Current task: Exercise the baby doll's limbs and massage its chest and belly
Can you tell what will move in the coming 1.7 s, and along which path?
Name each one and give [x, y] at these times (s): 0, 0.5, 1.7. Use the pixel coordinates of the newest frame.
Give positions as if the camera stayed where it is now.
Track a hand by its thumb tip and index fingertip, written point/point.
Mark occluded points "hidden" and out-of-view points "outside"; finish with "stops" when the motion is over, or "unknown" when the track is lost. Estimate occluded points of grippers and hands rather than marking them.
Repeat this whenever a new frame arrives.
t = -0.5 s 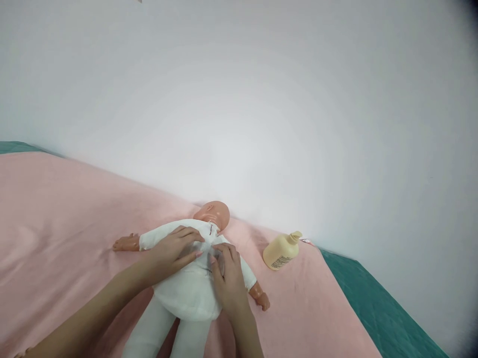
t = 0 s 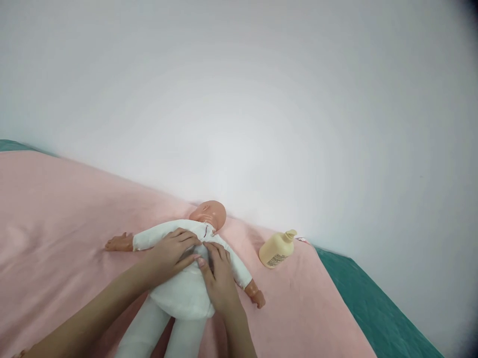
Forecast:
left hand: [196, 253]/[202, 246] [197, 251]/[202, 242] [198, 252]/[203, 236]
right hand: [199, 256]/[202, 242] [201, 254]/[204, 239] [206, 247]/[205, 237]

